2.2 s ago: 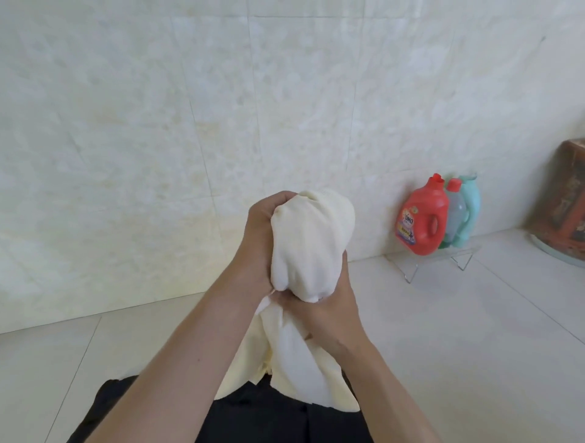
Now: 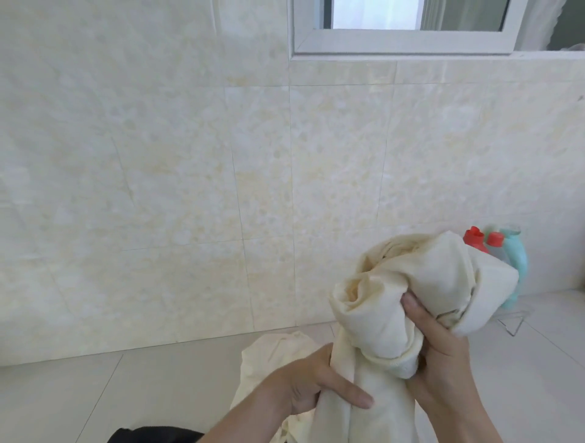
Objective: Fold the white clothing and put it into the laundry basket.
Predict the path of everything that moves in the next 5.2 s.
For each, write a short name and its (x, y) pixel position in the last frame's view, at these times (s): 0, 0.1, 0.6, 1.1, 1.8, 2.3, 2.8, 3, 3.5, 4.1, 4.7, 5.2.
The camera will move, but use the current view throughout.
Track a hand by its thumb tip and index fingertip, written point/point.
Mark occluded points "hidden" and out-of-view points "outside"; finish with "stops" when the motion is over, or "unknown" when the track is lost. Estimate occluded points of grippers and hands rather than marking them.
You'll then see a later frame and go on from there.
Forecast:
cream white garment: (402, 320) (403, 317) (342, 311) (356, 306) (471, 303) outside hidden hidden hidden hidden hidden hidden
cream white garment with drawstring: (270, 358) (270, 358) (270, 358) (270, 358) (270, 358) (270, 358) (270, 358) (270, 358) (270, 358) (270, 358) (270, 358) (261, 385)
left hand: (372, 411)/(391, 367) (353, 407)/(381, 370) (314, 312)/(321, 317) (330, 275)/(349, 301) (414, 288)/(393, 257) outside outside outside outside (314, 428)/(302, 416) outside (265, 422)/(260, 414)
right hand: (406, 299)/(398, 275) (401, 300)/(424, 273) (347, 332)/(363, 281) (339, 328)/(377, 283) (416, 351)/(482, 266) outside unknown

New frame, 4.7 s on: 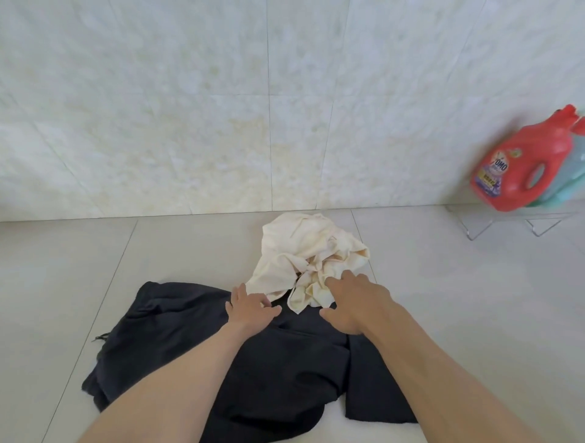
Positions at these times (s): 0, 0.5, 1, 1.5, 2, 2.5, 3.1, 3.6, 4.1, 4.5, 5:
cream white garment with drawstring: (306, 256) (310, 255) (360, 228) (372, 273) (369, 238) (378, 208) (407, 214) (377, 226) (358, 250) (356, 207) (399, 230)
left hand: (280, 309)/(273, 310) (292, 288)/(287, 281) (474, 138)/(507, 99) (430, 315)/(383, 251) (367, 146)/(375, 152) (464, 58)/(466, 49) (401, 291)/(436, 256) (414, 263)/(391, 221) (439, 180)/(388, 162) (420, 124)/(387, 146) (434, 272)/(412, 139)
right hand: (323, 309)/(330, 287) (347, 318)/(353, 303) (400, 231)/(457, 190) (448, 203)/(442, 233) (483, 209)/(496, 257) (432, 179)/(428, 169) (484, 166)/(450, 156) (432, 172)/(433, 159) (412, 234)/(440, 135) (344, 238)/(359, 211) (416, 164)/(427, 208)

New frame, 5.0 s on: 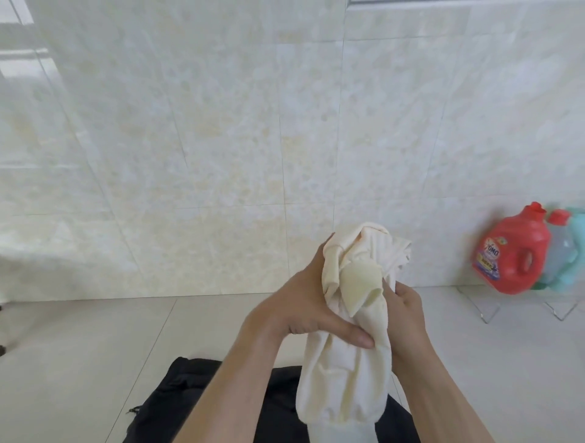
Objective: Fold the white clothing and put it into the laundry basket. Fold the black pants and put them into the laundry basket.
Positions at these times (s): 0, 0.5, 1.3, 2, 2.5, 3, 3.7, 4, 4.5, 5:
cream white garment with drawstring: (355, 315) (320, 262) hidden hidden hidden hidden hidden hidden hidden hidden
black pants: (279, 406) (279, 406) (279, 406) (279, 406) (279, 406) (279, 406) (283, 416) (331, 389) (375, 328) (413, 333)
left hand: (368, 345)/(356, 255) (336, 265)/(313, 246) outside outside outside (290, 435)/(288, 371) outside (306, 355)/(310, 361) (335, 210)/(344, 223) (404, 315)/(412, 276)
right hand: (358, 272)/(368, 301) (329, 333)/(381, 241) outside outside (583, 345)/(563, 336) (349, 409)/(353, 392) (347, 417)/(351, 402) (349, 388)/(355, 349) (380, 270)/(387, 287) (423, 245)/(409, 249)

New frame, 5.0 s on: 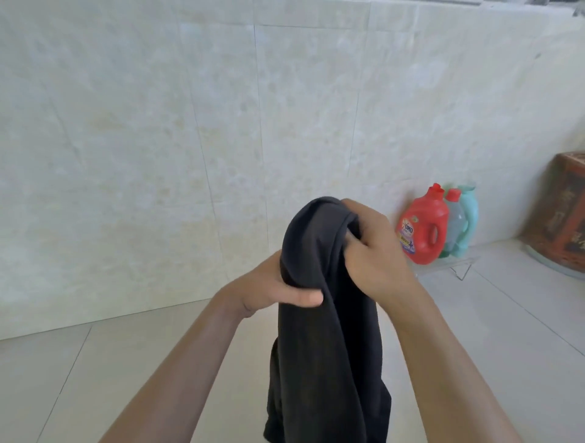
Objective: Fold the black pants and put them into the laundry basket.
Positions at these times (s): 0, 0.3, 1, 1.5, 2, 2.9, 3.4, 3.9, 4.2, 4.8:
black pants: (324, 329) (308, 300) (317, 275) (307, 280) (313, 288) (331, 244) (298, 201) (241, 164) (267, 233) (267, 271)
left hand: (329, 304)/(335, 263) (310, 220)/(298, 211) (317, 324)/(335, 224) (306, 179)/(291, 185) (324, 245)/(318, 204) (358, 263)/(331, 216) (296, 241)/(294, 185) (254, 159)/(214, 149) (228, 225)/(233, 202) (273, 223)/(269, 234)
right hand: (342, 231)/(329, 237) (345, 217)/(333, 193) (322, 198)/(308, 213) (319, 272)/(309, 246) (323, 218)/(334, 194) (371, 198)/(326, 201) (331, 241)/(345, 199) (327, 323)/(320, 322) (340, 290)/(330, 286) (283, 273)/(322, 178)

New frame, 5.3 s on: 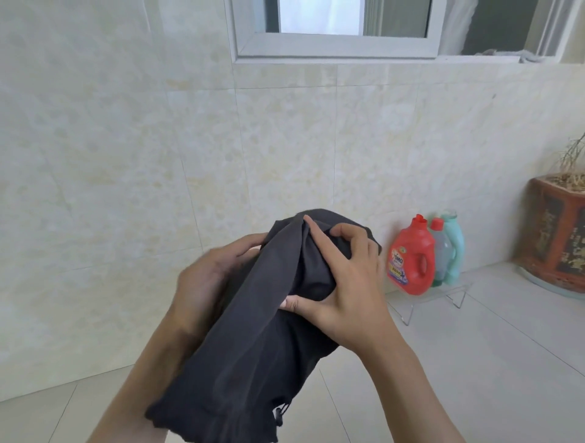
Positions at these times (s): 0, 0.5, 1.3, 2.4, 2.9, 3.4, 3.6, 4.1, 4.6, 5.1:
black pants: (270, 315) (299, 305) (384, 266) outside outside outside outside stops
left hand: (261, 245)/(291, 241) (280, 260)/(290, 241) (393, 306)/(330, 223) outside outside outside outside outside outside outside
right hand: (275, 299)/(307, 217) (306, 297)/(354, 207) (386, 256)/(417, 244) outside outside outside outside unknown

